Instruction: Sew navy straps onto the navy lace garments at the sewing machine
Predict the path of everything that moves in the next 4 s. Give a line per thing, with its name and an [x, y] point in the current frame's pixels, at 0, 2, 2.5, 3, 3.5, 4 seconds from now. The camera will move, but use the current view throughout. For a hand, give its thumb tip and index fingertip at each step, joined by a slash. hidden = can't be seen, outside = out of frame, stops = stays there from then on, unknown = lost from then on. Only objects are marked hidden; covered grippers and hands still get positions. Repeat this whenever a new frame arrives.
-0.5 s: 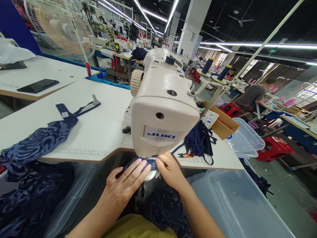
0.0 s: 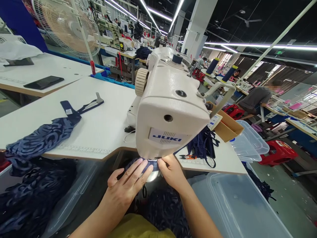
navy lace garment: [148, 166] [144, 214] [165, 191] [182, 183] [162, 192] [148, 210]
left hand: [137, 180]/[153, 168] [148, 219]/[157, 200] [113, 198]/[108, 207] [38, 196]/[44, 199] [58, 154]/[60, 159] [146, 183]/[145, 187]
right hand: [160, 159]/[153, 162] [156, 202]/[158, 207] unknown

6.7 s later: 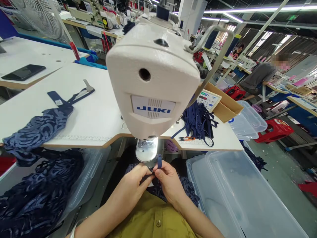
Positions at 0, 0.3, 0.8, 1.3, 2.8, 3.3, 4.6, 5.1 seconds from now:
navy lace garment: [155, 185] [155, 186] [155, 187] [155, 186] [147, 149] [146, 150] [145, 149] [147, 154]
left hand: [152, 175]/[152, 181] [150, 176]/[153, 176] [150, 177]/[153, 173] [150, 176]/[149, 179] [149, 158]/[155, 147] [150, 157]/[155, 147] [149, 158]/[153, 146] [141, 162]/[132, 149]
right hand: [156, 170]/[154, 170] [156, 174]/[157, 177] [157, 176]/[155, 181] [157, 174]/[154, 179] unknown

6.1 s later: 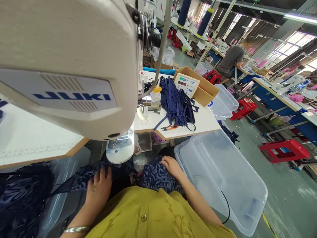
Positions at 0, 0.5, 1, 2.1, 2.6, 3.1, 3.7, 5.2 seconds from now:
navy lace garment: [87, 177] [70, 185] stops
navy lace garment: [158, 176] [157, 175] [124, 180] [131, 160] [131, 160] [131, 160] [132, 161] [134, 175]
left hand: [118, 173]/[116, 170] [134, 154]/[137, 153] [125, 182]/[132, 176] [117, 165]/[123, 152] [118, 162]/[121, 149] [120, 163]/[122, 149] [117, 163]/[115, 146] [107, 170]/[125, 153]
right hand: [162, 161]/[163, 163] [166, 171]/[165, 173] [124, 188]/[124, 182] [133, 142]/[126, 142] [131, 139]/[129, 145] [132, 139]/[130, 146] [132, 139]/[129, 144] [135, 138]/[136, 139]

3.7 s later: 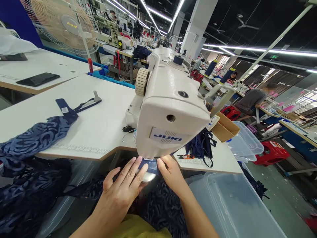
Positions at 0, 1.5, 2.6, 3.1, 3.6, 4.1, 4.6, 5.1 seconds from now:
navy lace garment: [156, 182] [156, 198] [154, 181] [158, 179] [150, 178] [151, 176] [151, 187] [150, 176]
navy strap: hidden hidden hidden hidden [179, 145] [180, 146] [170, 152] [175, 148]
left hand: [145, 180]/[148, 164] [138, 184]/[156, 172] [131, 182]/[152, 167] [133, 183]/[155, 167] [131, 188]/[146, 180] [152, 186]/[152, 168] [141, 187]/[150, 177] [138, 187]/[156, 180]
right hand: [159, 160]/[155, 164] [161, 160]/[161, 161] [171, 149]/[168, 153] [190, 135]/[191, 137] [190, 140]/[188, 135] [185, 138]/[185, 142] [164, 154]/[164, 154] [157, 158]/[158, 158]

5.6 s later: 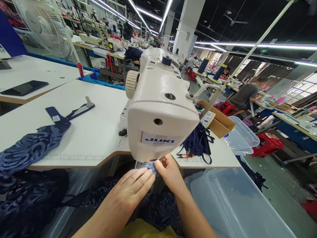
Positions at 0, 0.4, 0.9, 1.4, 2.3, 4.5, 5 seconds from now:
navy lace garment: [150, 178] [150, 178] [151, 180] [152, 178] [152, 177] hidden [131, 188]
navy strap: [174, 149] hidden hidden hidden hidden hidden [166, 160]
left hand: [141, 188]/[155, 179] [140, 188]/[156, 178] [148, 183]/[155, 171] [147, 181]/[155, 169] [149, 180]/[151, 168] unknown
right hand: [155, 161]/[156, 161] [155, 161]/[155, 158] [153, 153]/[149, 153] [152, 151]/[146, 144] [152, 152]/[145, 149] [150, 149]/[148, 150] [198, 143]/[196, 146]

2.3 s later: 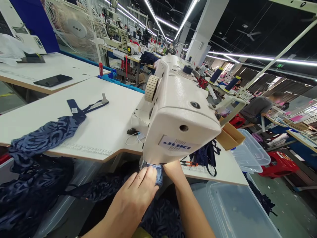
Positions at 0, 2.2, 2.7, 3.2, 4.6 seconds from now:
navy lace garment: [157, 180] hidden [136, 187] [147, 209] [158, 215]
navy strap: hidden hidden [171, 164] [168, 182] [158, 192]
right hand: [158, 154]/[152, 151] [157, 151]/[155, 152] [206, 153]/[204, 156] [178, 178]/[174, 176] [163, 191]/[159, 193]

